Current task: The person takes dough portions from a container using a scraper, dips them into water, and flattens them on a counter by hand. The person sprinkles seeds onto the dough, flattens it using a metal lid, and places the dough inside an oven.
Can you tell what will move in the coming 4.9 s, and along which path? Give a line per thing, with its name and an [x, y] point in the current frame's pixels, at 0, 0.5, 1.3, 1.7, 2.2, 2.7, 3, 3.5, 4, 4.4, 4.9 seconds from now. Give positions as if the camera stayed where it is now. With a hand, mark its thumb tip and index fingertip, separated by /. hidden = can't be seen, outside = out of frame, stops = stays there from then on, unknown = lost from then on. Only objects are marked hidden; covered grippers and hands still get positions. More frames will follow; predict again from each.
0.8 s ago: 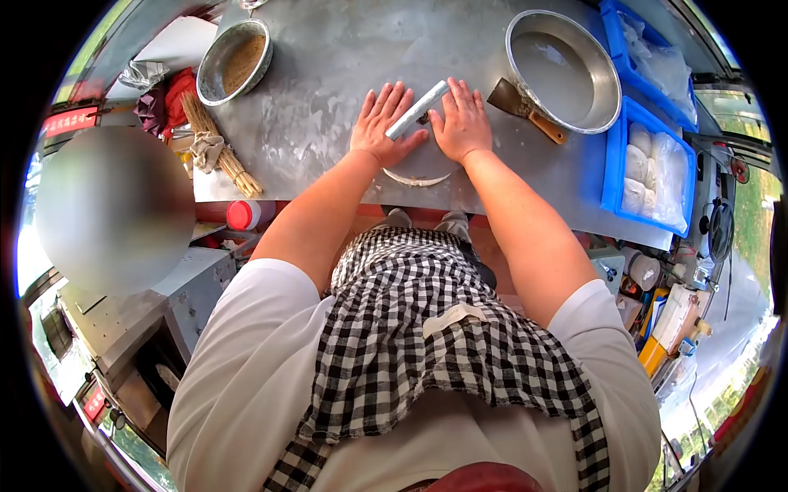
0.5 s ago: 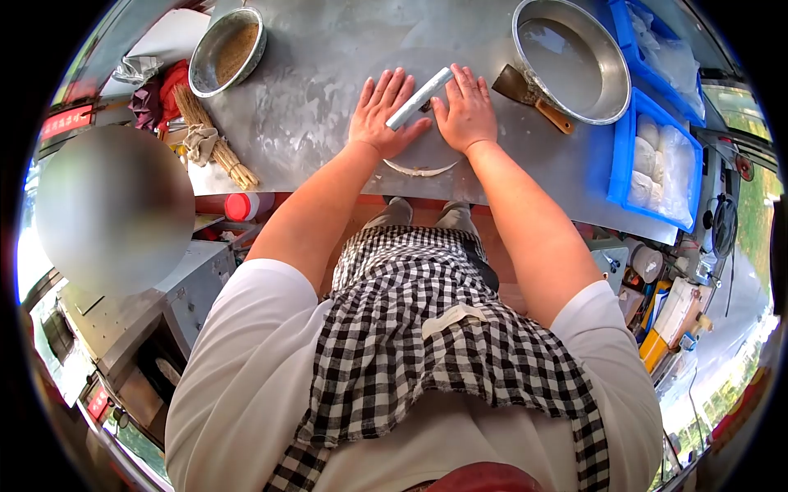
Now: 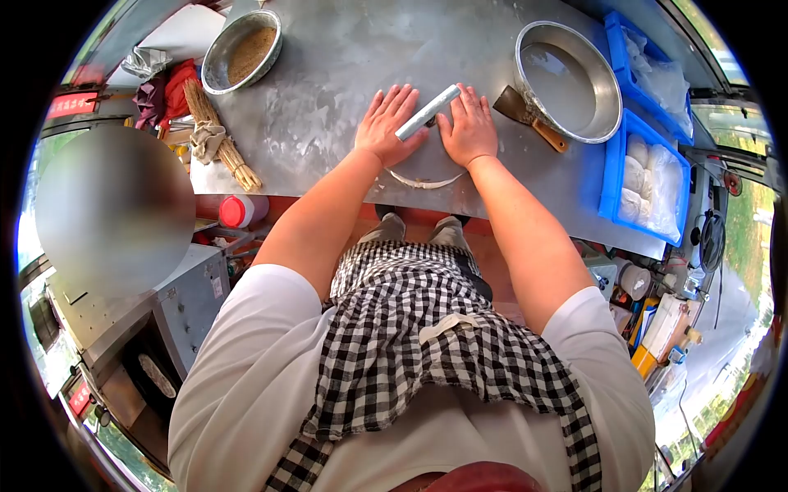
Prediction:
round metal lid with handle: [426, 130] [426, 128] [337, 75] [303, 124] stops
flat round seeded dough: [425, 139] [425, 139] [425, 139] [425, 139] [425, 139] [425, 139] [425, 139] [427, 135] [426, 134] [427, 135] [404, 136]
left hand: [422, 127]/[414, 91] [441, 116]/[428, 113] [321, 67]/[309, 72] [293, 114]/[283, 117] [449, 198]/[456, 156] [460, 160]/[457, 114] [436, 132]/[418, 90] [417, 125]/[399, 87] [401, 119]/[383, 99] [399, 121]/[400, 119] [391, 130]/[393, 125]
right hand: [440, 116]/[455, 92] [489, 132]/[498, 115] [483, 144]/[490, 136] [471, 144]/[482, 137] [480, 128]/[491, 123] [485, 137]/[494, 129] [467, 132]/[482, 123] [464, 135]/[469, 134] [463, 115]/[461, 120] [446, 117]/[450, 119] [399, 131]/[409, 131]

